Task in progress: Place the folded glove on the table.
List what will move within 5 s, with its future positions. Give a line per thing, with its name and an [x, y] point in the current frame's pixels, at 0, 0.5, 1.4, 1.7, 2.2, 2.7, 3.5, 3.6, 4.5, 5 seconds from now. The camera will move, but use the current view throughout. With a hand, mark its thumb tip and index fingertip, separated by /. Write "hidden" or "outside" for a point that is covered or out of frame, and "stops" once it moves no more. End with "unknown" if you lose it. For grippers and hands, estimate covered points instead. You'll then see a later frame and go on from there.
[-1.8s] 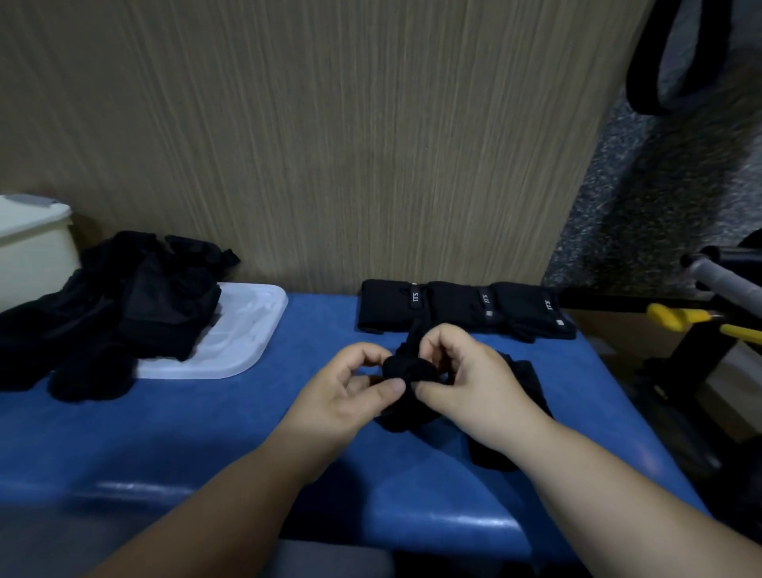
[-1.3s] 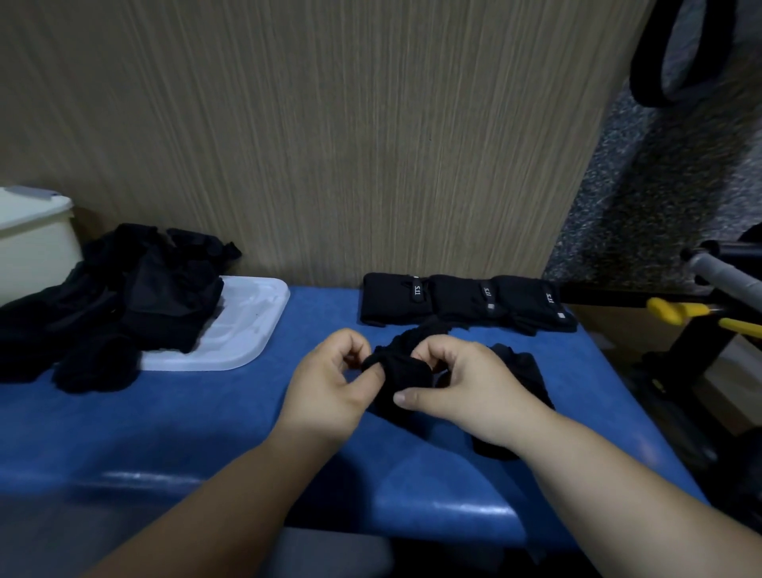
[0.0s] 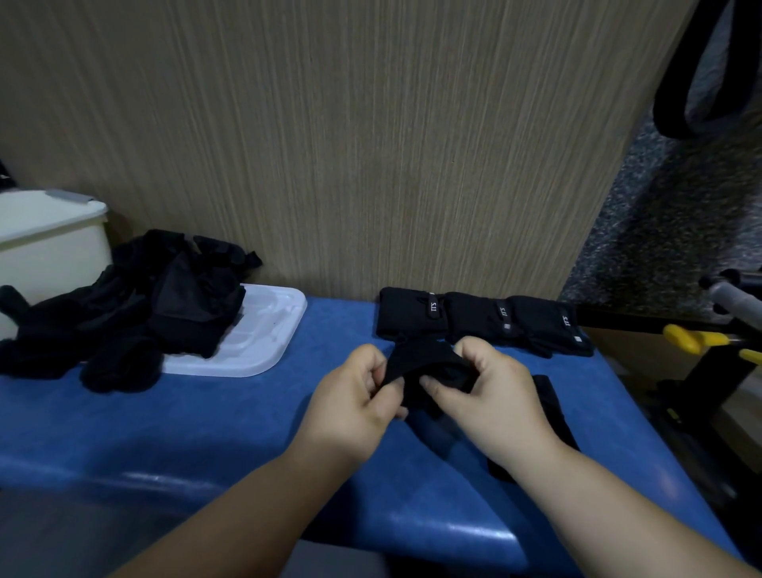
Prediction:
black fingerless glove: [426, 372] [431, 352] [405, 376] [411, 385] [413, 411] [416, 413] [425, 459] stops
black fingerless glove: [542, 417] [542, 417] [542, 417] [542, 417] [542, 417] [542, 417] [542, 435] [543, 430] [459, 405] [446, 384]
left hand: [398, 379]/[381, 390] [396, 354]/[418, 397] [386, 373]/[390, 340] [401, 376]/[389, 339] [409, 398]/[413, 359] [406, 418]/[411, 373] [442, 440]/[454, 399] [447, 438]/[464, 394] [426, 374]/[417, 406] [423, 378]/[417, 384]
right hand: [420, 380]/[446, 381] [418, 367]/[411, 353] [422, 372]/[431, 327] [440, 369]/[454, 302] [418, 404]/[421, 360] [425, 423]/[434, 370] [532, 412]/[571, 428] [533, 400]/[566, 411] [468, 393]/[483, 408] [462, 364]/[472, 352]

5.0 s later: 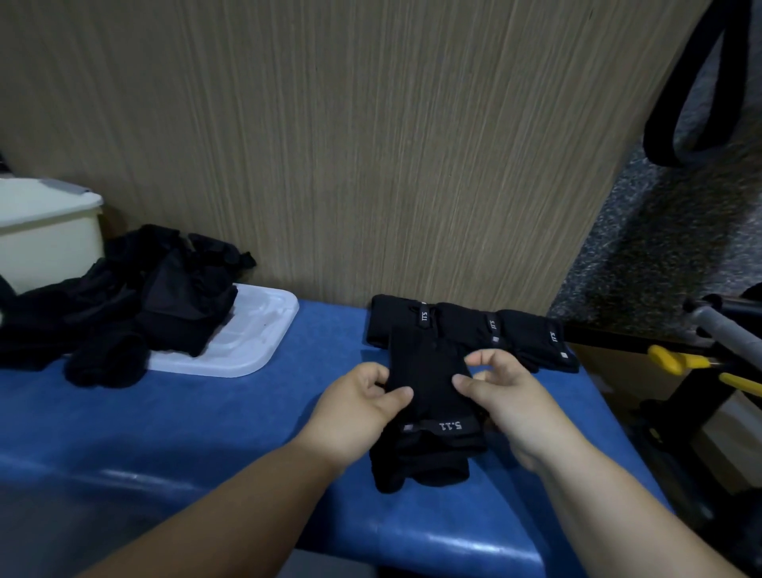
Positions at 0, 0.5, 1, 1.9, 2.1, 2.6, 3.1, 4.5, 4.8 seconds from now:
black fingerless glove: [411, 470] [411, 470] [411, 470] [415, 468] [417, 462] [414, 409] [409, 402] [384, 416] [369, 403]
black fingerless glove: [431, 393] [418, 407] [420, 414] [425, 418] [424, 411] [422, 376] hidden hidden hidden
left hand: [410, 387]/[404, 392] [391, 396]/[384, 361] [405, 412]/[422, 390] [364, 448]/[411, 396] [374, 443]/[414, 399] [388, 384]/[391, 376] [376, 379]/[373, 346] [354, 382]/[332, 373] [363, 382]/[340, 396]
right hand: [450, 375]/[460, 363] [437, 403]/[438, 386] [435, 410]/[412, 386] [466, 462]/[438, 406] [458, 481]/[429, 409] [424, 434]/[431, 415] [423, 388]/[436, 394] [391, 413]/[425, 374] [371, 408]/[414, 369]

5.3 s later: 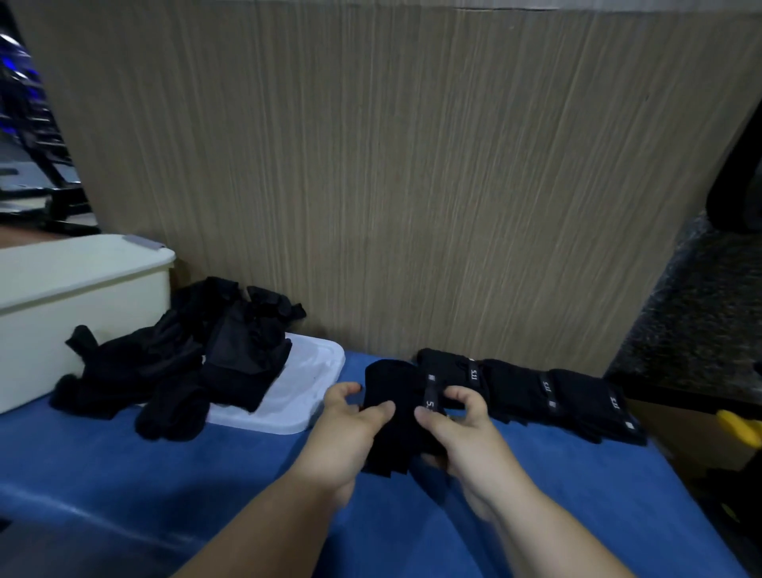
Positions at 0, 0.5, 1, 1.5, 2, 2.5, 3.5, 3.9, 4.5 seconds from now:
black fingerless glove: [401, 414] [387, 358] [391, 367] stops
black fingerless glove: [244, 355] [244, 355] [244, 355] [244, 355] [244, 355] [243, 353] [316, 394] [409, 465] [487, 495]
left hand: [394, 398]/[368, 379] [367, 337]/[353, 337] [374, 348]/[369, 334] [394, 363]/[394, 342] [389, 363]/[391, 340] [242, 388]/[237, 372] [295, 371]/[290, 373] [389, 435]/[400, 427] [464, 462]/[470, 419]
right hand: [413, 411]/[434, 391] [394, 351]/[416, 335] [398, 356]/[416, 333] [408, 366]/[413, 344] [408, 366]/[412, 344] [318, 370]/[314, 359] [324, 385]/[325, 383] [419, 473]/[423, 421] [506, 482]/[529, 467]

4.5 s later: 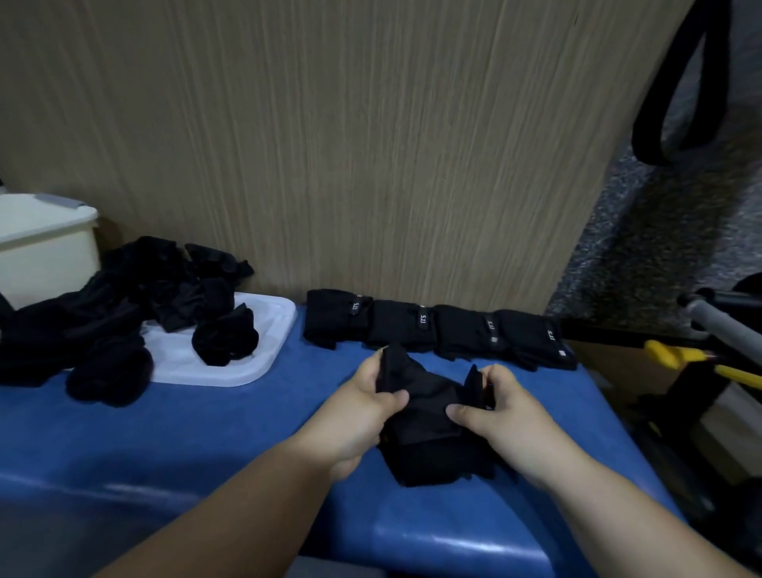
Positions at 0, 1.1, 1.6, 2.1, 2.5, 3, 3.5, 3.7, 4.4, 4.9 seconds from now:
black fingerless glove: [431, 423] [442, 443] [490, 441] [485, 437] [483, 439] [474, 442] stops
black fingerless glove: [225, 336] [225, 336] [225, 336] [225, 336] [225, 336] [225, 336] [233, 334] [246, 342] [386, 371] [397, 384]
left hand: [406, 394]/[413, 356] [426, 424]/[435, 392] [467, 431]/[463, 387] [474, 441]/[464, 389] [463, 449]/[446, 391] [303, 388]/[294, 368] [214, 361]/[191, 323] [217, 346]/[215, 327] [366, 390]/[364, 376] [383, 380]/[356, 397]
right hand: [445, 408]/[467, 394] [448, 426]/[431, 397] [503, 424]/[504, 377] [481, 429]/[480, 384] [480, 432]/[484, 383] [341, 384]/[334, 363] [232, 336]/[244, 314] [242, 339]/[247, 332] [381, 398]/[402, 388] [404, 390]/[439, 397]

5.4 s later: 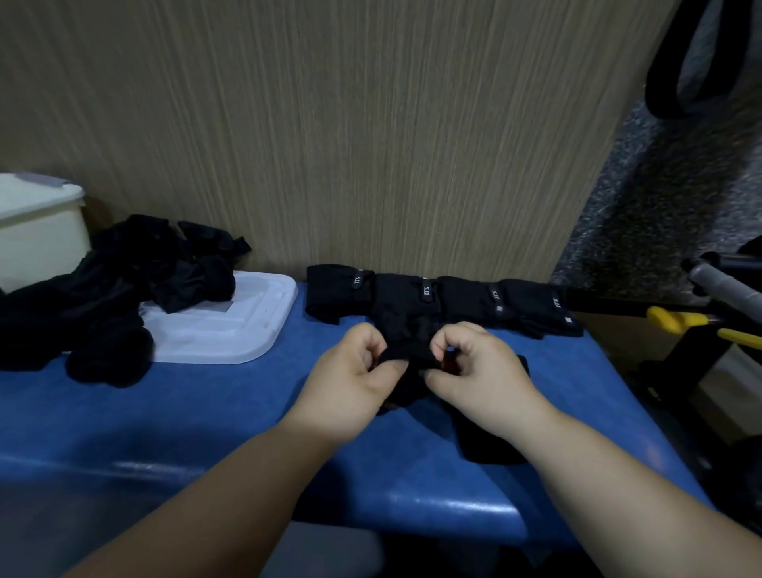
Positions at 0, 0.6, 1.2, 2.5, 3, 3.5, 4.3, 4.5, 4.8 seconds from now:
black fingerless glove: [488, 427] [488, 427] [488, 427] [488, 427] [488, 427] [488, 427] [488, 427] [504, 402] [508, 402]
black fingerless glove: [407, 355] [392, 380] [396, 360] [407, 365] [401, 380] [401, 385] [412, 397] stops
left hand: [401, 356]/[383, 364] [390, 351]/[389, 359] [389, 334]/[378, 333] [383, 323]/[412, 322] [393, 370]/[348, 300] [408, 379]/[404, 345] [406, 384]/[423, 354] [409, 390]/[428, 359] [412, 390]/[428, 361]
right hand: [421, 375]/[436, 367] [437, 388]/[440, 378] [446, 375]/[447, 367] [431, 334]/[445, 323] [423, 372]/[446, 365] [410, 383]/[421, 368] [521, 352]/[532, 350] [517, 389]/[544, 396] [506, 389]/[528, 395]

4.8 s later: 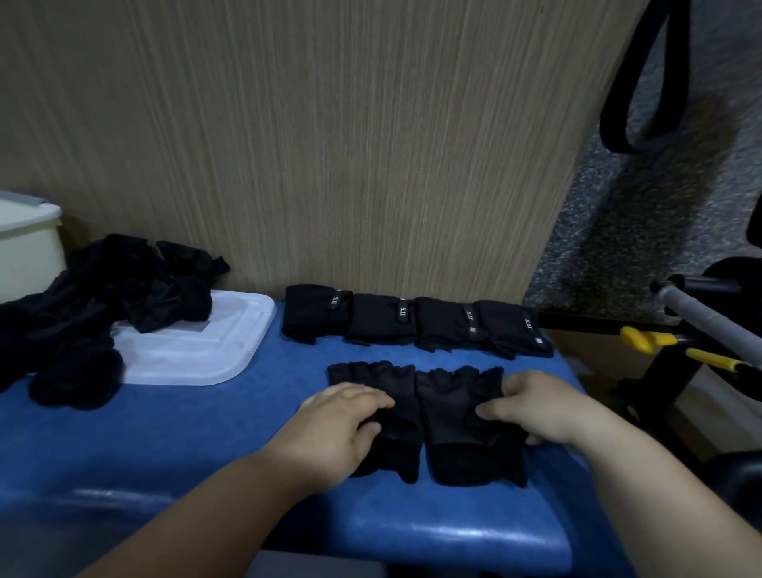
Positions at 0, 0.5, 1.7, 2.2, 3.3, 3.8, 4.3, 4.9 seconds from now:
black fingerless glove: [469, 424] [423, 402] [387, 372] [375, 403] [373, 408] [370, 408] [369, 404] [379, 352]
black fingerless glove: [382, 420] [382, 420] [382, 420] [382, 420] [382, 420] [382, 420] [365, 464] [373, 401]
left hand: [382, 412]/[399, 383] [369, 371]/[388, 391] [365, 365]/[373, 374] [347, 381]/[338, 386] [362, 412]/[372, 371] [337, 411]/[346, 370] [326, 435]/[364, 408] [354, 376]/[354, 373]
right hand: [475, 410]/[496, 416] [417, 363]/[424, 366] [404, 364]/[393, 363] [393, 389]/[417, 370] [381, 427]/[372, 377] [414, 421]/[406, 370] [419, 466]/[386, 399] [396, 402]/[402, 405]

